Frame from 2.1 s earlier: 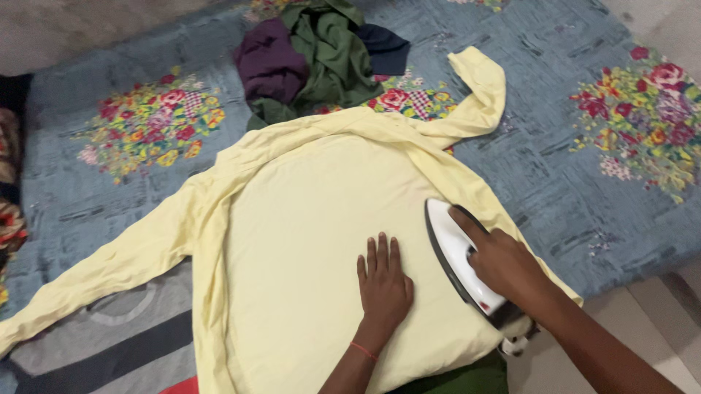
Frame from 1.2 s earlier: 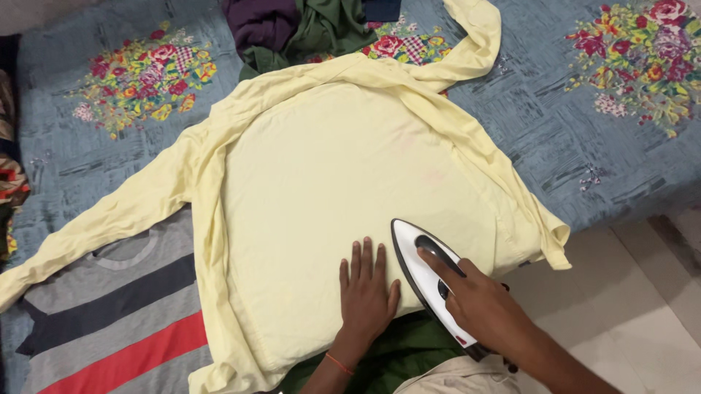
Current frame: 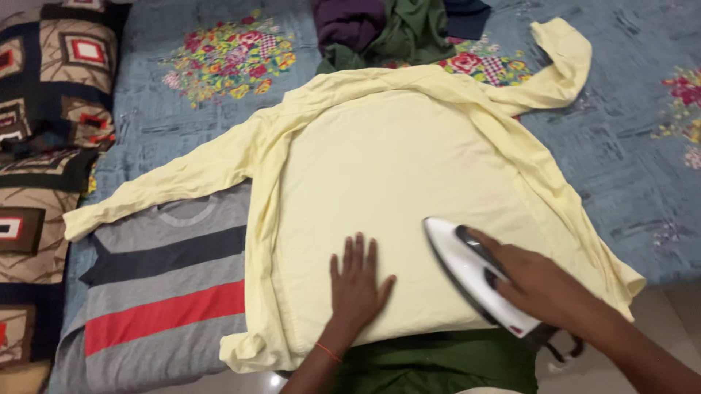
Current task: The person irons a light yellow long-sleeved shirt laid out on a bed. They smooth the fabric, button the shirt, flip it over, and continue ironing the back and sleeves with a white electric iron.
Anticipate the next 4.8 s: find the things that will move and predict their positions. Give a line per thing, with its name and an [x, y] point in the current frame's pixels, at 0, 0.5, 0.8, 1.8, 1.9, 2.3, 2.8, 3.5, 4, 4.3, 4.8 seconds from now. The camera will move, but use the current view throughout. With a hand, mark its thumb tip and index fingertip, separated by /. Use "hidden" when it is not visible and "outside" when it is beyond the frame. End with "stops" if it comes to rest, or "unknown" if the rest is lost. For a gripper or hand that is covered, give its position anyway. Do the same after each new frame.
white electric iron: [482, 278] [367, 226] [378, 220] [533, 251] [578, 274] [699, 103] [629, 134] [619, 134] stops
light yellow long-sleeved shirt: [400, 202] [400, 202] [400, 202] [400, 202] [400, 202] [400, 202] [400, 202] [393, 201] [369, 198] [366, 190] [359, 178]
left hand: [393, 275]/[370, 238] [341, 237]/[315, 212] [335, 228]/[310, 204] [442, 231]/[442, 215] [497, 228]/[499, 216] [682, 168]/[678, 142] [577, 184]/[579, 165] [264, 239]/[243, 232] [335, 226]/[334, 222] [300, 132]/[289, 129] [296, 104]/[279, 98]
right hand: [495, 282]/[469, 223] [368, 217]/[340, 178] [384, 210]/[355, 172] [530, 238]/[523, 175] [579, 253]/[593, 207] [665, 151]/outside [611, 169]/[648, 146] [498, 213]/[510, 199] [410, 164]/[411, 156] [407, 96]/[423, 90] [375, 114]/[387, 95]

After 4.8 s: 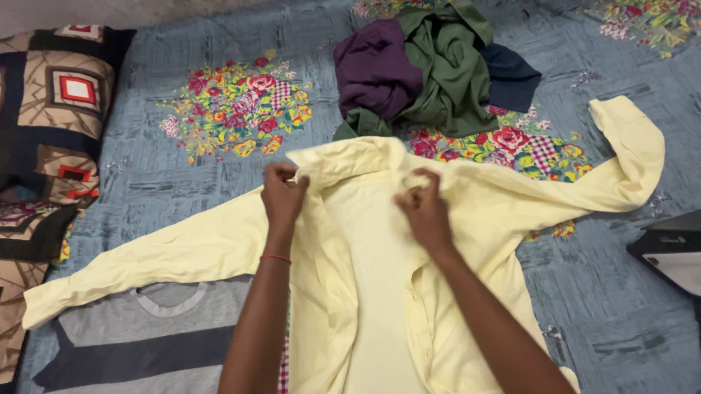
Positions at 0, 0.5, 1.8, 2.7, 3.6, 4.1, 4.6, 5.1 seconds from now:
light yellow long-sleeved shirt: [383, 287] [396, 284] stops
left hand: [308, 175]/[289, 165] [287, 182]/[286, 181] [366, 211]/[364, 199] [389, 234]/[384, 232] [389, 236]/[391, 240] [388, 236]/[390, 240] [384, 235]/[384, 245] [375, 275]/[362, 261]
right hand: [400, 194]/[415, 173] [502, 148]/[508, 141] [393, 211]/[406, 187] [407, 230]/[406, 230] [401, 239]/[405, 228] [400, 242]/[398, 234] [391, 238]/[391, 228] [421, 268]/[434, 250]

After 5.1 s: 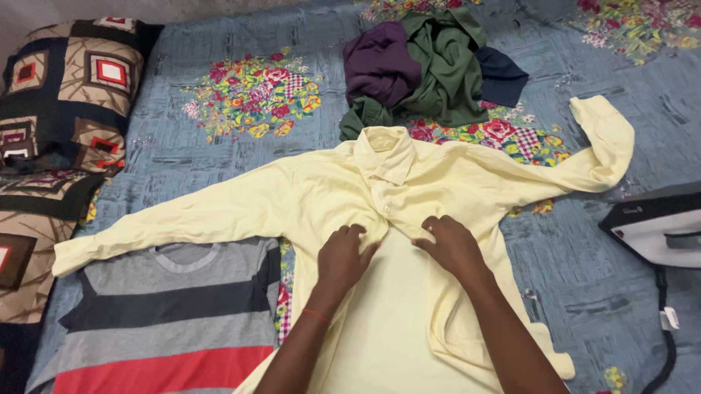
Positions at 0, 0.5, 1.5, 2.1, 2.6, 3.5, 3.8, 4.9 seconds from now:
light yellow long-sleeved shirt: [392, 258] [392, 267] [397, 263] [395, 265] [393, 268] [394, 274] [399, 268] [398, 280]
left hand: [373, 245]/[362, 233] [382, 251]/[377, 251] [388, 249]/[390, 252] [381, 241]/[385, 248] [372, 248]/[372, 247] [385, 310]/[377, 306] [389, 306]/[383, 301] [385, 384]/[382, 380]
right hand: [415, 243]/[427, 228] [389, 254]/[398, 241] [406, 247]/[397, 239] [387, 249]/[386, 239] [397, 258]/[403, 239] [404, 296]/[411, 276] [404, 287]/[408, 279] outside/[435, 391]

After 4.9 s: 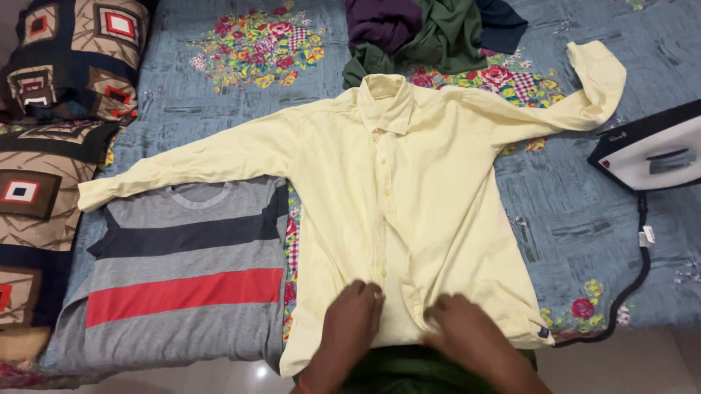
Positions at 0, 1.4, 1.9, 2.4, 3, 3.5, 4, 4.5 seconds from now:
left hand: [381, 298]/[378, 297] [390, 273]/[393, 274] [389, 272]/[390, 274] [384, 270]/[383, 267] outside/[389, 388] [392, 314]/[384, 311] [396, 309]/[394, 308] [400, 307]/[401, 308]
right hand: [424, 329]/[426, 308] [403, 274]/[400, 267] [392, 275]/[395, 266] [396, 267]/[401, 256] [406, 339]/[414, 332] [401, 313]/[408, 303] [406, 308]/[411, 299] [414, 313]/[408, 301]

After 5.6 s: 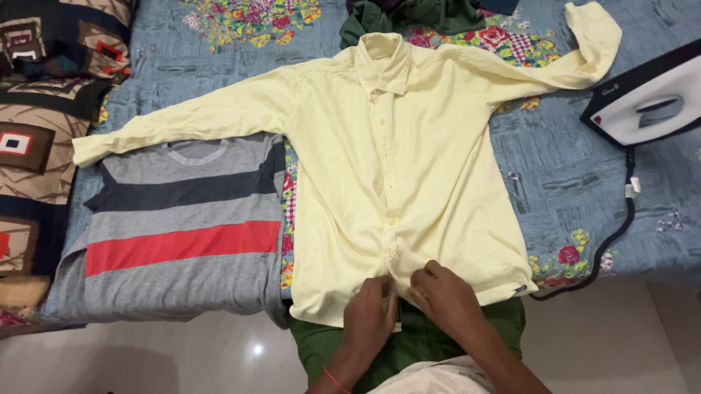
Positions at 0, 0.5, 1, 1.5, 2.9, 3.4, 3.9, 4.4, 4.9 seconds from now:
left hand: [396, 293]/[391, 281] [392, 290]/[392, 282] [340, 267]/[329, 252] [300, 147]/[294, 146] [365, 72]/[359, 68] [365, 97]/[358, 73] [322, 186]/[314, 169] [441, 248]/[440, 229] [411, 344]/[400, 328]
right hand: [411, 294]/[416, 283] [418, 274]/[422, 267] [475, 234]/[488, 215] [478, 113]/[483, 95] [390, 76]/[395, 67] [386, 95]/[392, 65] [499, 186]/[518, 177] [506, 234]/[530, 230] [541, 281]/[555, 273]

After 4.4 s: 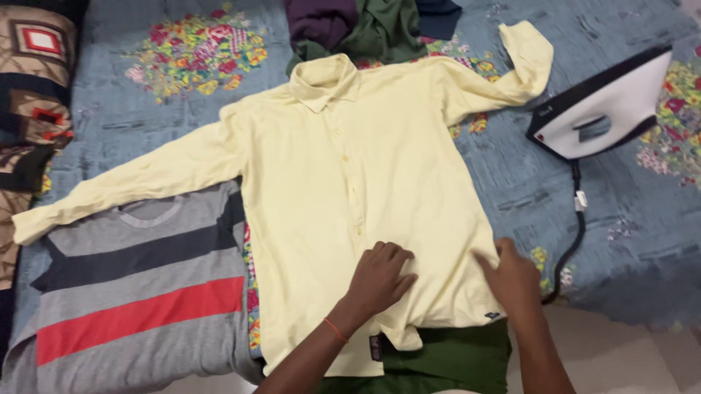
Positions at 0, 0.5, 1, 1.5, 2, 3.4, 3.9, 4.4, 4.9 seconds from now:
light yellow long-sleeved shirt: [359, 199] [362, 198] [369, 202] [363, 206] [375, 202] [362, 200] [359, 198] [360, 192] [368, 190]
left hand: [413, 280]/[410, 261] [395, 382]/[383, 366] [309, 310]/[301, 300] [234, 212]/[225, 204] [236, 143]/[218, 132] [271, 289]/[249, 274] [265, 307]/[247, 291] [265, 337]/[252, 330] [263, 343]/[259, 331]
right hand: [475, 255]/[497, 248] [514, 297]/[526, 287] [515, 321]/[534, 305] [421, 296]/[413, 283] [310, 271]/[307, 263] [341, 289]/[332, 260] [345, 359]/[325, 346] [379, 380]/[371, 366] [440, 285]/[437, 247]

